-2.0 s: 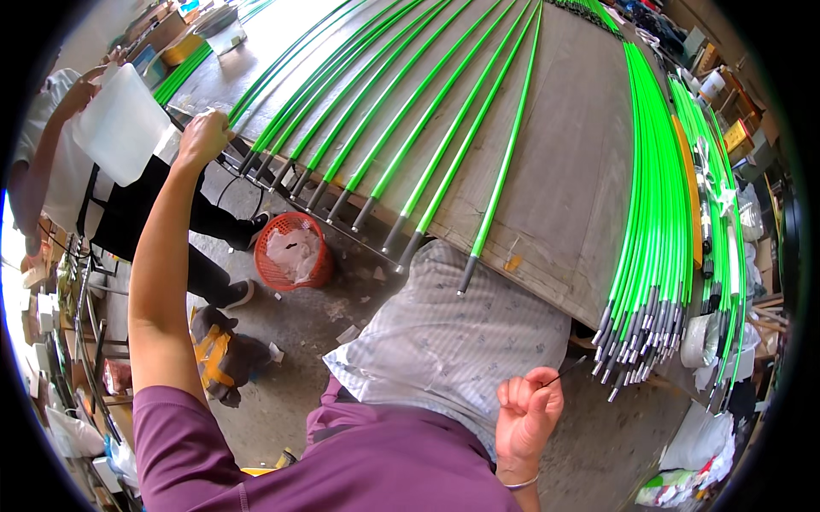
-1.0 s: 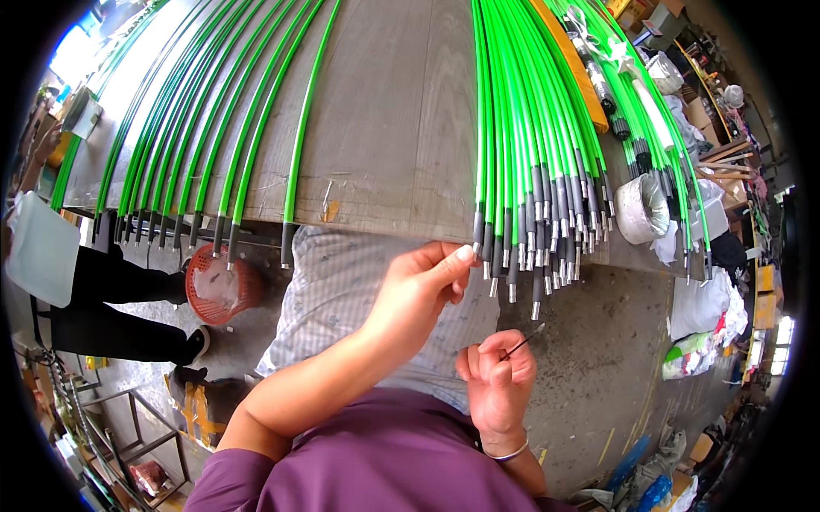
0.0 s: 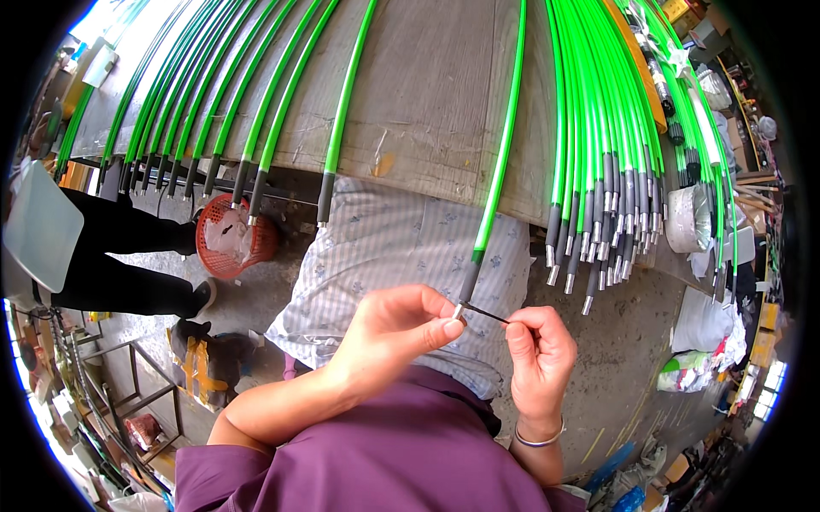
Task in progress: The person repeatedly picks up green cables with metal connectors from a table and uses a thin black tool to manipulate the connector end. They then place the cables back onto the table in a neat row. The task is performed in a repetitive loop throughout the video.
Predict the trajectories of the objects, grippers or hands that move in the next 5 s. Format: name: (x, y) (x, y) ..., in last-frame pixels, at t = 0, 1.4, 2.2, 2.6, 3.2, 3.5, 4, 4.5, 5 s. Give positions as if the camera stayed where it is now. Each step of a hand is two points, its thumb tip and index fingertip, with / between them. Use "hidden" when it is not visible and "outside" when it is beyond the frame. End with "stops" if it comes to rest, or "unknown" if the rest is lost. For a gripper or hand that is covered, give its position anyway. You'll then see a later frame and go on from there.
thin black tool: (488, 315) (507, 321) (529, 327) (527, 329) (535, 297) (531, 294) (509, 308) (497, 294) (475, 301)
green cable with metal connector: (509, 134) (510, 134) (515, 147) (476, 135) (442, 126) (448, 117) (186, 21) (107, 109) (89, 143)
left hand: (457, 330)/(454, 323) (461, 334)/(454, 328) (513, 268)/(516, 247) (505, 271)/(505, 245) (482, 272)/(501, 251) (487, 277)/(503, 254) (166, 145)/(191, 135) (97, 157)/(93, 155) (97, 156)/(95, 158)
right hand: (511, 323)/(513, 327) (532, 336)/(541, 337) (483, 348)/(489, 334) (490, 327)/(490, 326) (500, 327)/(486, 303) (502, 330)/(485, 294) (498, 370)/(468, 325) (491, 355)/(466, 310) (474, 350)/(452, 309)

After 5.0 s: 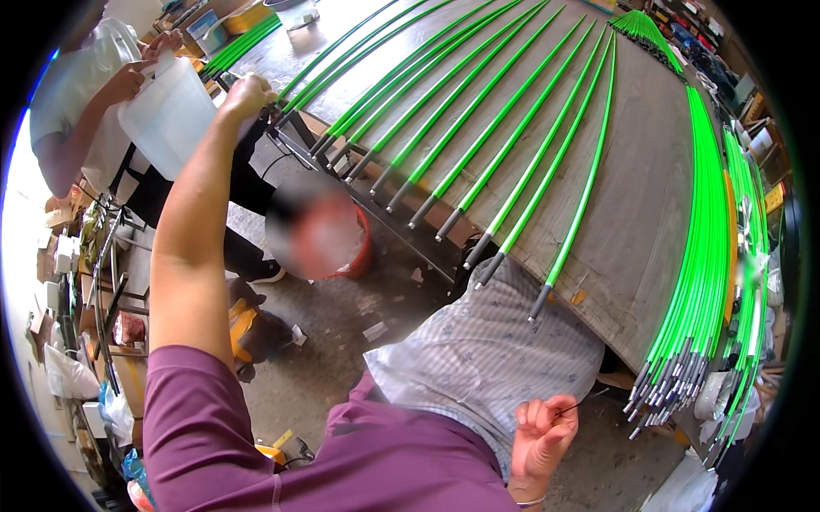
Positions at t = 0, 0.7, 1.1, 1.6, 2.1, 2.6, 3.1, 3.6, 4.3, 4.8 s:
thin black tool: (577, 404) (611, 454) (608, 449) (601, 426) (703, 472) (715, 431) (716, 431) (727, 412) (721, 430) (716, 431)
green cable with metal connector: hidden (681, 290) (663, 300) (642, 311) (650, 289) (646, 279) (645, 280) (649, 275) (649, 279) (656, 280)
left hand: (276, 93)/(271, 92) (608, 391)/(597, 395) (613, 372)/(602, 381) (555, 407)/(548, 407) (532, 395)/(529, 392) (526, 387)/(521, 391) (529, 387)/(520, 395) (524, 381)/(520, 386) (525, 383)/(519, 391) (529, 390)/(528, 395)
right hand: (567, 436)/(552, 405) (592, 483)/(580, 448) (604, 477)/(582, 441) (601, 464)/(580, 419) (678, 459)/(690, 453) (701, 431)/(700, 437) (708, 441)/(712, 438) (732, 420)/(732, 423) (727, 436)/(719, 438) (717, 437)/(710, 438)

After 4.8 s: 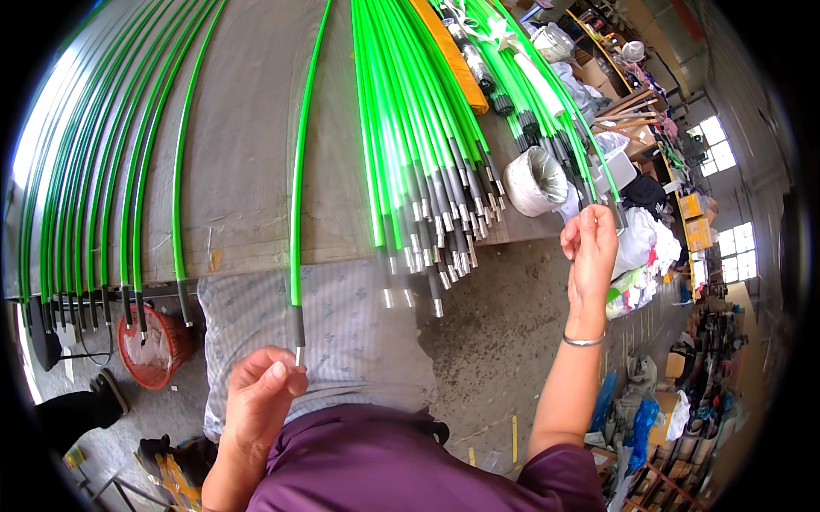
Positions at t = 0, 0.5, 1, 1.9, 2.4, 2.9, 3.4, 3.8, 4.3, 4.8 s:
thin black tool: (580, 205) (561, 225) (610, 250) (379, 350) (367, 355) (370, 357) (369, 361) (373, 359) (370, 364) (380, 357)
green cable with metal connector: (299, 160) (295, 181) (299, 181) (306, 184) (312, 194) (310, 197) (315, 195) (307, 199) stops
left hand: (280, 367)/(294, 366) (285, 368)/(298, 362) (287, 372)/(301, 362) (326, 358)/(333, 353) (330, 373)/(328, 360) (331, 376)/(326, 364) (342, 381)/(325, 369) (327, 374)/(327, 373) (320, 370)/(334, 376) (310, 369)/(331, 376)
right hand: (590, 209)/(580, 216) (587, 236)/(584, 222) (597, 280)/(605, 269) (397, 354)/(406, 351) (387, 360)/(397, 356) (389, 364)/(400, 358) (390, 368)/(399, 363) (393, 364)/(403, 362) (389, 368)/(401, 364) (397, 359)/(407, 358)

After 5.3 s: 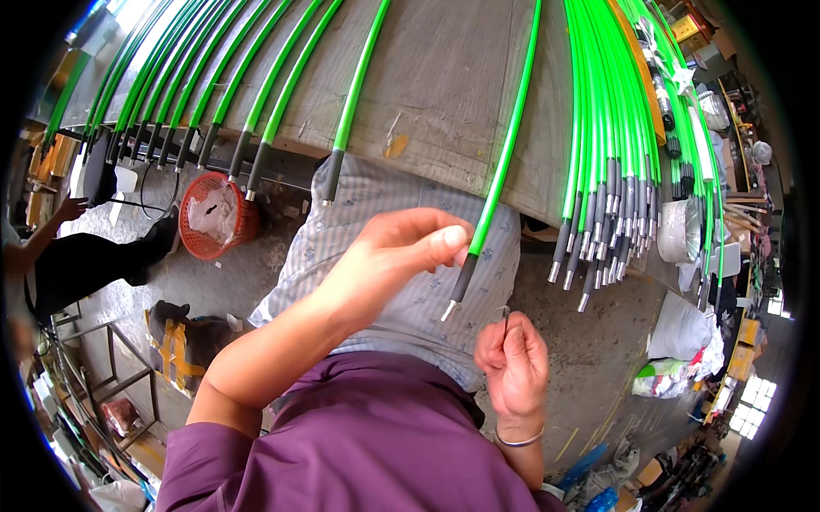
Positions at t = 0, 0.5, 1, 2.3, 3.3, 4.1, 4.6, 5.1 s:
thin black tool: (505, 321) (529, 348) (536, 350) hidden hidden (569, 352) (518, 324) (491, 307)
green cable with metal connector: (510, 141) (513, 151) (473, 142) outside (141, 3) hidden hidden hidden
green cable with metal connector: hidden hidden hidden hidden hidden (588, 101) (525, 114) (525, 119)
left hand: (465, 236)/(470, 243) (512, 270)/(517, 262) (496, 266)/(505, 253) (197, 144)/(220, 142) (125, 117)/(114, 122) (527, 284)/(520, 286) (475, 284)/(470, 282) (461, 313)/(456, 309)
right hand: (515, 333)/(495, 342) (473, 348)/(474, 333) (483, 331)/(478, 332) (518, 342)/(471, 314) (523, 327)/(488, 311) (549, 364)/(511, 339) (531, 336)/(533, 304) (518, 316)/(521, 319)

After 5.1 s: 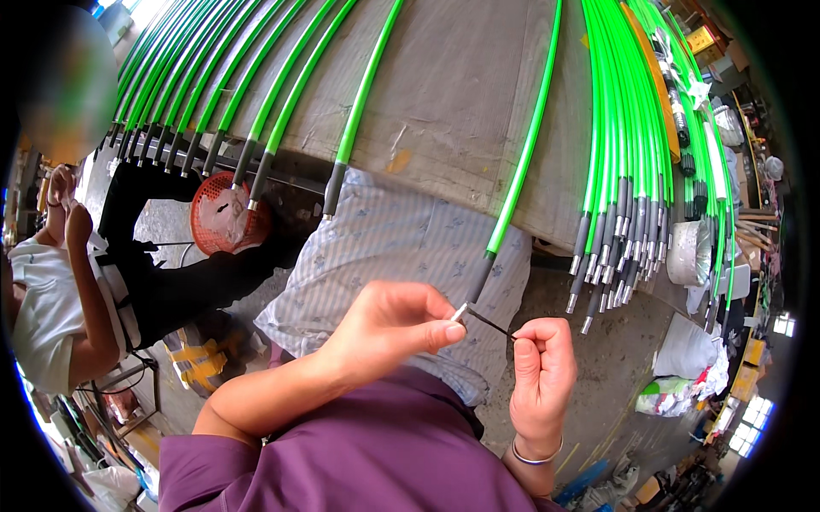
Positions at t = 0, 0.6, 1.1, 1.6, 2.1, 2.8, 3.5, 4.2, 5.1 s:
thin black tool: (492, 325) (493, 330) (492, 338) (488, 334) (504, 341) (489, 329) (517, 352) (528, 353) (530, 332)
green cable with metal connector: (533, 134) (530, 136) (531, 142) (528, 143) (531, 143) (527, 151) (513, 167) (469, 162) (476, 168)
left hand: (459, 331)/(455, 327) (457, 336)/(448, 333) (452, 334)/(438, 331) (456, 343)/(443, 341) (454, 345)/(446, 338) (463, 266)/(464, 262) (511, 300)/(516, 285) (498, 301)/(501, 284) (494, 305)/(507, 298)
right hand: (519, 336)/(522, 339) (518, 344)/(523, 346) (517, 356)/(523, 358) (512, 350)/(517, 351) (525, 348)/(517, 348) (499, 345)/(492, 347) (478, 359)/(482, 352) (483, 349)/(487, 351) (496, 357)/(484, 327)

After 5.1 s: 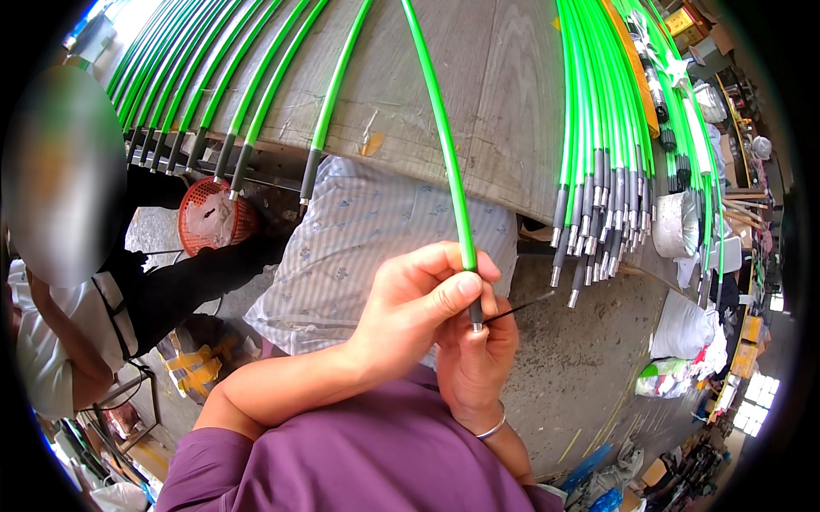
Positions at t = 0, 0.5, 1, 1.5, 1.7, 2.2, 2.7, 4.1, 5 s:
thin black tool: (516, 308) (497, 301) (479, 294) (465, 292) (468, 294) (505, 315) hidden (717, 267) (705, 289)
green cable with metal connector: (448, 147) (347, 58) (85, 71) (127, 45) (130, 43) hidden hidden hidden hidden
green cable with metal connector: hidden hidden hidden hidden hidden hidden (580, 94) (513, 70) (516, 97)
left hand: (475, 280)/(489, 274) (371, 301)/(376, 283) (80, 160)/(74, 168) (94, 147)/(90, 147) (95, 148)/(93, 147) (136, 131)/(125, 101) (514, 246)/(545, 236) (420, 274)/(418, 259) (430, 269)/(445, 276)
right hand: (482, 335)/(470, 307) (495, 332)/(472, 318) (473, 331)/(451, 315) (455, 328)/(442, 313) (455, 328)/(442, 315) (500, 345)/(474, 317) (686, 321)/(685, 321) (709, 272)/(706, 277) (701, 307)/(695, 303)

